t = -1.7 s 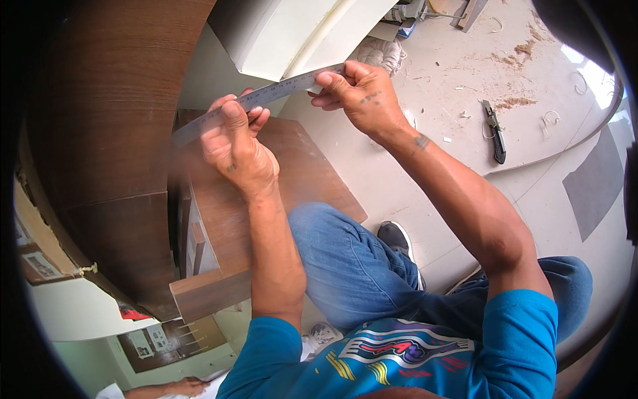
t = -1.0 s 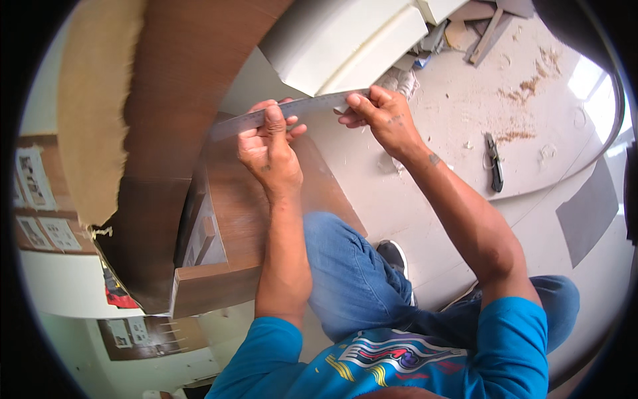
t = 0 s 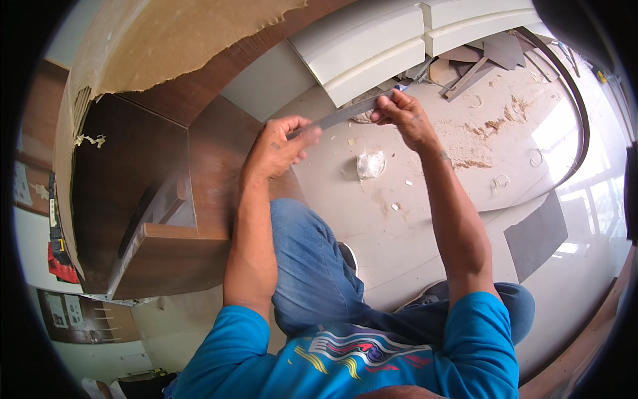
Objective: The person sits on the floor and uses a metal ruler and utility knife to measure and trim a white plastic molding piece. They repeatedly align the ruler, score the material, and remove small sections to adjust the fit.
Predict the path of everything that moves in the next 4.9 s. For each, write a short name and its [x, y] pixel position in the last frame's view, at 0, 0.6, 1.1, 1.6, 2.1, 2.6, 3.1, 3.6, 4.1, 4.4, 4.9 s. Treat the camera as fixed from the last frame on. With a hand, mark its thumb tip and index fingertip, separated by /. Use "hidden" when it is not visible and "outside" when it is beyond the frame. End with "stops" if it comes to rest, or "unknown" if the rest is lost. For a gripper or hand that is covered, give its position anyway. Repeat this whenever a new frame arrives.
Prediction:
metal ruler: [341, 116] [342, 111] [356, 110] [347, 104] [349, 108] [373, 136] [392, 205] [410, 208] [413, 203] stops
black utility knife: [453, 178] [453, 178] [453, 178] [453, 178] [453, 178] [453, 178] [453, 178] [453, 178] [454, 183] [449, 184] [459, 166]
left hand: [315, 126]/[313, 132] [320, 139]/[321, 138] [346, 149]/[343, 151] [327, 141]/[322, 145] [325, 149]/[327, 145] [319, 93]/[308, 90] [313, 80]/[298, 76] [319, 85]/[305, 85] [319, 88]/[306, 87] [317, 87]/[303, 87] [311, 80]/[296, 74]
right hand: [381, 96]/[376, 104] [374, 87]/[377, 88] [366, 77]/[376, 85] [361, 76]/[372, 84] [367, 76]/[371, 90] [383, 92]/[380, 109] [377, 172]/[385, 179] [406, 168]/[412, 169] [449, 182]/[457, 177] [442, 189]/[454, 181] [453, 166]/[457, 171]

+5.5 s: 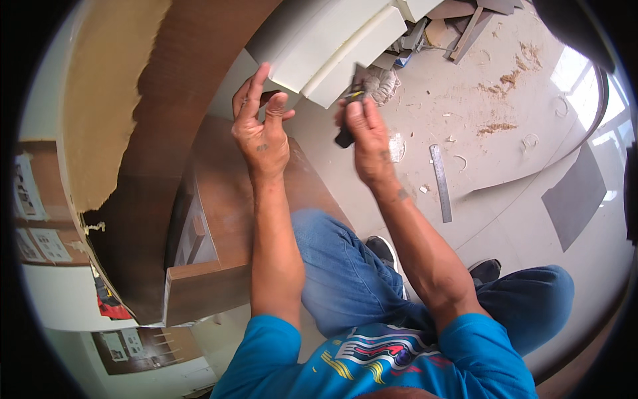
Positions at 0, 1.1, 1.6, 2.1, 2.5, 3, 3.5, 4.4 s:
black utility knife: [353, 107] [309, 116] [308, 114] [301, 115] [299, 114] [298, 113] [349, 101] [319, 126]
left hand: [286, 87]/[269, 67] [281, 89]/[253, 75] [278, 91]/[249, 75] [274, 91]/[246, 76] [271, 92]/[244, 78] [272, 91]/[245, 77] [266, 96]/[244, 84] [332, 110]/[252, 62]
right hand: [352, 104]/[341, 104] [294, 123]/[295, 137] [292, 123]/[294, 142] [287, 124]/[285, 140] [284, 125]/[282, 137] [283, 126]/[282, 138] [335, 112]/[320, 118] [307, 130]/[295, 134]

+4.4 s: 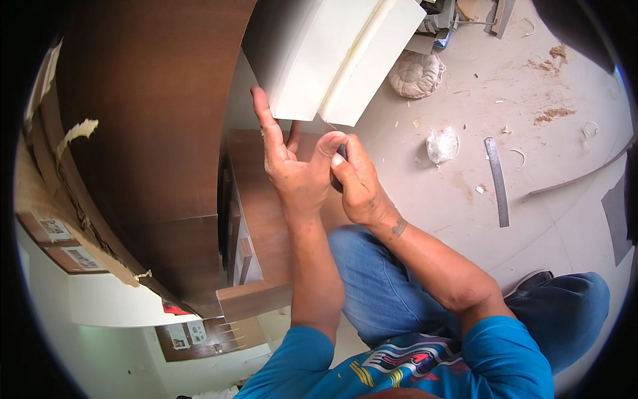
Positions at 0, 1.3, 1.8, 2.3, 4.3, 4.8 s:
metal ruler: [498, 182] [498, 182] [498, 182] [498, 182] [498, 182] [489, 149]
black utility knife: [338, 160] [314, 136] [314, 136] [314, 135] [557, 151] [554, 155]
left hand: [352, 135]/[259, 93] [327, 128]/[262, 94] [322, 129]/[264, 92] [319, 127]/[264, 93] [307, 131]/[306, 131] [317, 121]/[320, 120]
right hand: [337, 151]/[327, 154] [315, 150]/[301, 154] [319, 146]/[301, 160] [315, 146]/[300, 163] [552, 137]/[562, 134] [498, 152]/[502, 148]

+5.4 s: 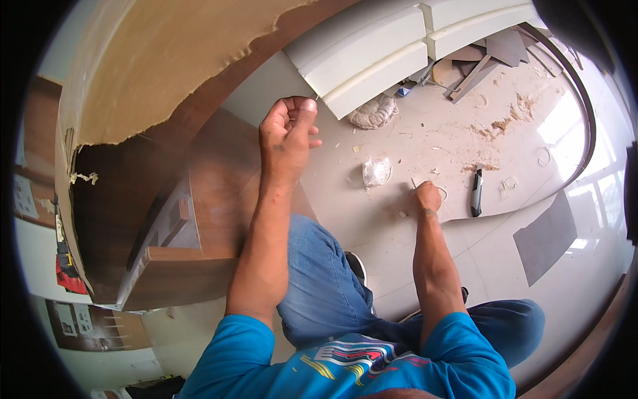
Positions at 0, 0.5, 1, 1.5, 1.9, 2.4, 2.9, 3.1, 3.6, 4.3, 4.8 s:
metal ruler: [416, 185] [391, 124] [330, 99] [328, 96] [332, 91] [334, 89] [335, 88] [334, 88] [332, 98] [311, 102] [316, 102]
left hand: [310, 101]/[313, 107] [364, 158]/[352, 150] [307, 135]/[310, 143] [305, 128]/[307, 148] [302, 125]/[300, 146] [302, 123]/[296, 145] [304, 124]/[298, 143] [306, 125]/[300, 141] [292, 115]/[278, 126] [272, 103]/[250, 101] [272, 107]/[274, 107]
right hand: [420, 188]/[424, 189] [418, 105]/[429, 77] [344, 77]/[374, 53] [345, 76]/[350, 23] [351, 74]/[342, 37] [351, 71]/[342, 39] [350, 74]/[342, 37] [346, 80]/[343, 28] [345, 92]/[418, 43] [348, 92]/[358, 87] [353, 93]/[353, 91]

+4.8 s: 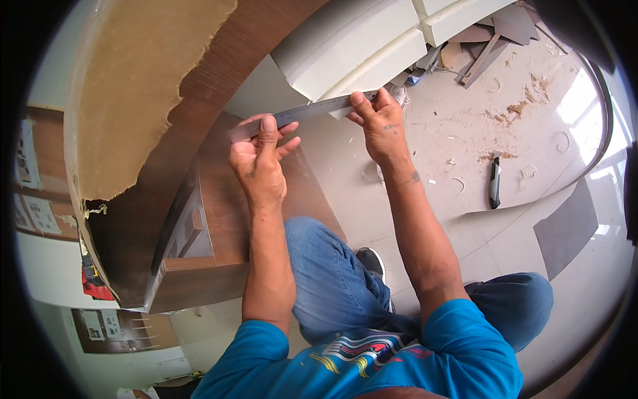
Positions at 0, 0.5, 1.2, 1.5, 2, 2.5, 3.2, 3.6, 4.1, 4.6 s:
metal ruler: [304, 112] [307, 110] [308, 107] [308, 107] [312, 103] [309, 112] [313, 104] [318, 99] [320, 101] [320, 95]
left hand: [267, 117]/[271, 115] [275, 112]/[278, 111] [268, 105]/[280, 106] [269, 101]/[283, 106] [278, 94]/[288, 101] [270, 120]/[279, 120] [277, 103]/[285, 107] [278, 96]/[287, 102] [278, 93]/[293, 105] [287, 85]/[289, 94]
right hand: [351, 91]/[353, 88] [355, 94]/[358, 87] [354, 92]/[358, 92] [355, 92]/[358, 92] [359, 93]/[360, 96] [355, 94]/[359, 93] [365, 89]/[366, 93] [366, 87]/[367, 92] stops

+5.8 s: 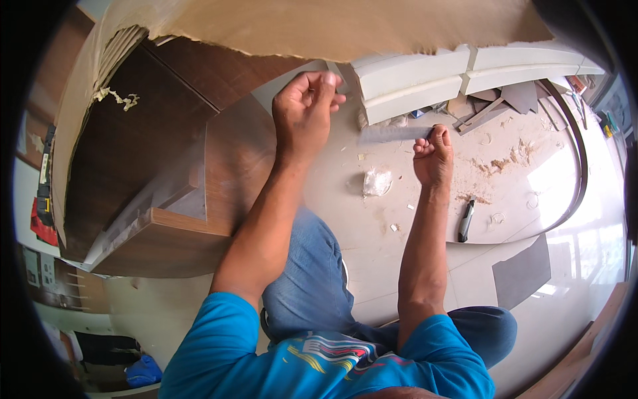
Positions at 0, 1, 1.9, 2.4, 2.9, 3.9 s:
metal ruler: [399, 134] [352, 101] [352, 101] [357, 94] stops
left hand: [338, 80]/[342, 79] [334, 88]/[337, 94] [338, 84]/[343, 88] [347, 77]/[345, 86] [348, 71]/[346, 86] [348, 70]/[343, 86]
right hand: [442, 127]/[437, 129] [398, 105]/[389, 116] [396, 105]/[386, 115] stops

